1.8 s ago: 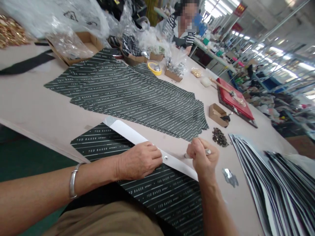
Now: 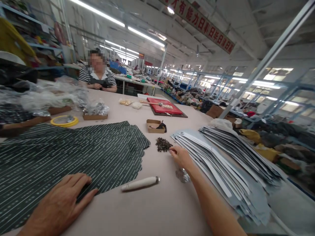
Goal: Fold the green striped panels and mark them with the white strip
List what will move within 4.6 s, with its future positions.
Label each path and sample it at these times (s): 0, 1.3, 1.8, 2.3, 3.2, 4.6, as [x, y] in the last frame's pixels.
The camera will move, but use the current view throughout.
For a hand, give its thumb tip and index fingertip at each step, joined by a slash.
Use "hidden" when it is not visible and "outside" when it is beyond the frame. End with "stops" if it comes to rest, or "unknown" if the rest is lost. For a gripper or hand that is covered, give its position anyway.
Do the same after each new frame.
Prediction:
green striped panel with white strip: [64, 161] [62, 165] [77, 190] outside outside outside
left hand: [94, 187]/[92, 184] [14, 175]/[4, 180] unknown
right hand: [173, 151]/[172, 149] [166, 153]/[167, 158] unknown

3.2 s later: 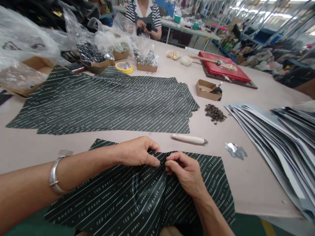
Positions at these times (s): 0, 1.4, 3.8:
green striped panel with white strip: [145, 190] [151, 187] [133, 177]
left hand: [159, 165]/[156, 164] [156, 164]/[153, 171] [144, 168]/[155, 162]
right hand: [166, 162]/[167, 163] [169, 168]/[164, 170] [220, 142]/[218, 150]

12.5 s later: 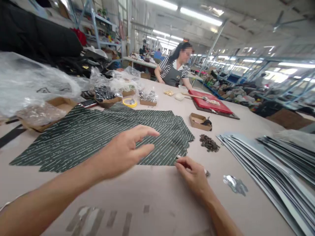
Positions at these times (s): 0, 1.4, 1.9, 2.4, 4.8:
green striped panel with white strip: [113, 136] hidden outside outside [163, 220]
right hand: [178, 163]/[177, 165] [212, 150]/[209, 147] [204, 192]/[205, 189] [172, 195]/[170, 196] [179, 210]/[176, 202]

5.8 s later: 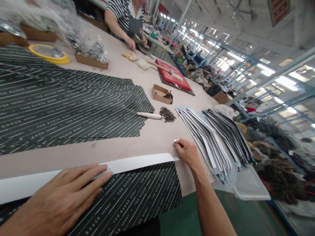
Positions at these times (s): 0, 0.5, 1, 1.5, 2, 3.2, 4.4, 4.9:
white-handled metal-tipped tool: [150, 115] [150, 115] [150, 115] [150, 115] [150, 115] [150, 115] [136, 159] [127, 162]
green striped panel with white strip: [98, 193] [60, 214] [63, 210] [64, 211] [46, 217] [47, 214] [52, 217] [47, 214]
small silver metal washer: [175, 142] [161, 140] [156, 144] [152, 142] hidden hidden hidden hidden
left hand: [89, 185]/[112, 177] [92, 187]/[109, 178] [92, 186]/[108, 178] [93, 187]/[109, 179] [95, 189]/[107, 179] stops
right hand: [175, 144]/[173, 144] [162, 140]/[164, 140] [160, 146]/[158, 144] [156, 146]/[152, 144] [145, 149]/[145, 145] [112, 160]/[105, 162] [149, 134]/[149, 154] [129, 144]/[135, 164]

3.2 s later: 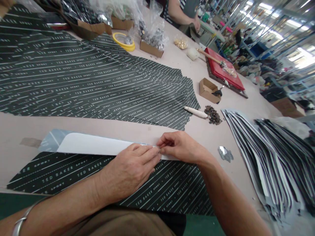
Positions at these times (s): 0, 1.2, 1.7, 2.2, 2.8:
white-handled metal-tipped tool: [196, 112] [183, 154] [181, 153] [175, 148] [167, 148]
right hand: [163, 146]/[158, 147] [215, 134]/[203, 154] [201, 140]/[198, 161] [167, 131]/[173, 155] [155, 130]/[169, 152]

